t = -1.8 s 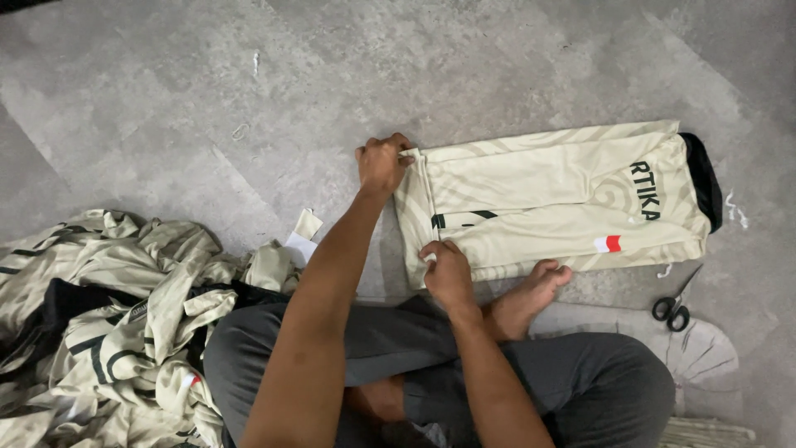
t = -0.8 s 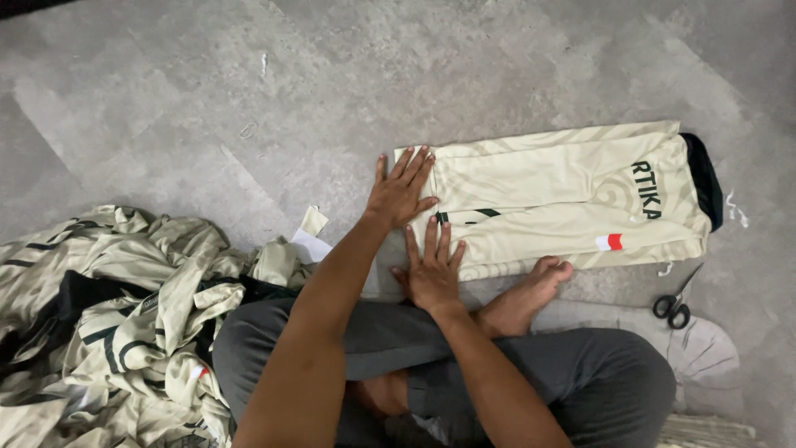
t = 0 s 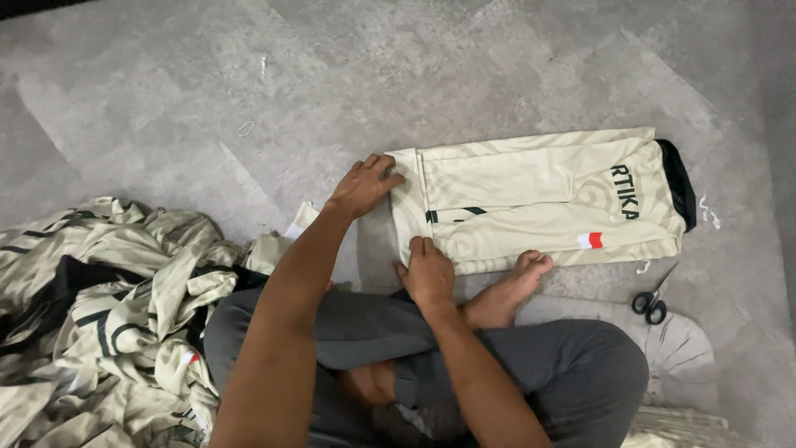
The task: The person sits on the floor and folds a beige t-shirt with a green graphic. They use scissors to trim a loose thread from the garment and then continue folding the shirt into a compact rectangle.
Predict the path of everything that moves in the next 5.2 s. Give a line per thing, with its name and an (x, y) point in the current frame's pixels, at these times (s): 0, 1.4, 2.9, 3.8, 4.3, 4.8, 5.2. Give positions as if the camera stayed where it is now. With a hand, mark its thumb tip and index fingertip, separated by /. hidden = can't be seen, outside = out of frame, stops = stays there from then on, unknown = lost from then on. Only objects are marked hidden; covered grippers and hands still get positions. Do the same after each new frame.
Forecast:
beige t-shirt with dark green collar: (537, 202) (506, 206) (430, 199) (411, 203) (406, 202) stops
left hand: (384, 186)/(399, 182) (423, 151)/(418, 133) (414, 138)/(413, 130) (445, 143)/(442, 139) (414, 133)/(410, 122) (433, 179)/(423, 155) (430, 177)/(418, 157)
right hand: (400, 265)/(413, 250) (433, 248)/(436, 244) (432, 243)/(434, 238) (446, 243)/(450, 233) (403, 249)/(405, 241) (403, 241)/(402, 235) (420, 234)/(422, 227)

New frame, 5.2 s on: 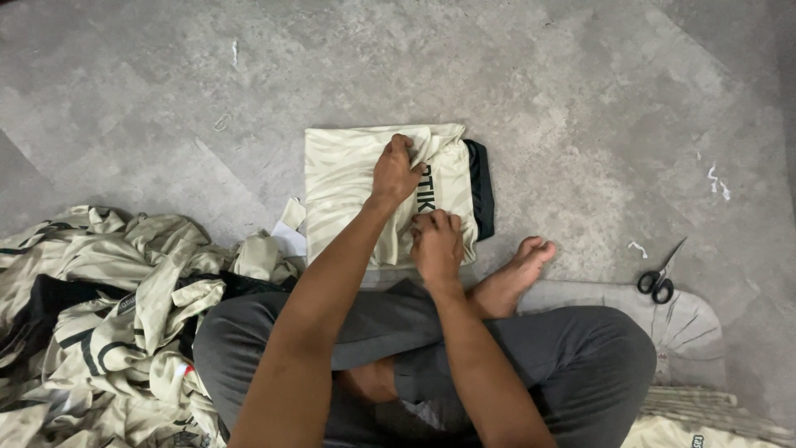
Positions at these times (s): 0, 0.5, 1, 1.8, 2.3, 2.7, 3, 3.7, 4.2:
small white thread scrap: hidden (532, 187) (566, 190) stops
left hand: (422, 165)/(408, 146) (428, 164)/(410, 148) (414, 144)/(426, 116) (432, 147)/(432, 131) (442, 151)/(448, 144) (438, 144)/(438, 137) (432, 144)/(433, 132) (438, 146)/(441, 137) (459, 138)/(460, 131)
right hand: (415, 229)/(416, 221) (519, 194)/(543, 192) (403, 234)/(421, 235) (418, 242)/(424, 249) (421, 244)/(420, 247) (424, 242)/(422, 242) (427, 243)/(421, 239) (427, 245)/(419, 244) (456, 242)/(449, 245)

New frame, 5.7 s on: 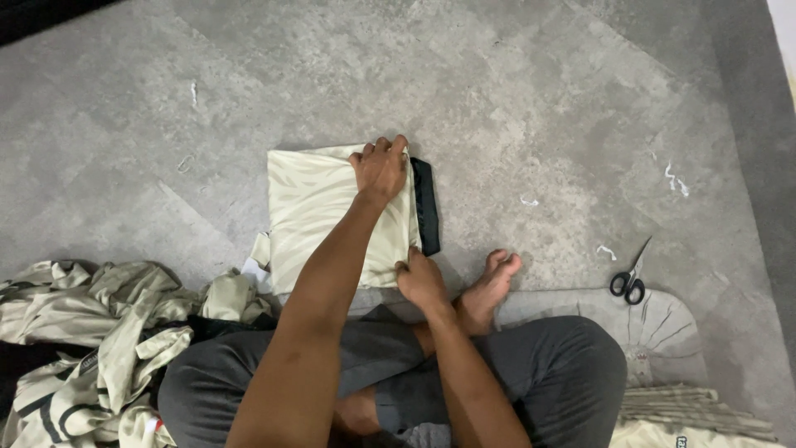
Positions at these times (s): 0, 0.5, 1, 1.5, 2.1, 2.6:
right hand: (397, 264)/(407, 252) (421, 258)/(427, 254) (422, 255)/(430, 249) (437, 248)/(441, 239) (411, 234)/(423, 212) (429, 233)/(441, 230)

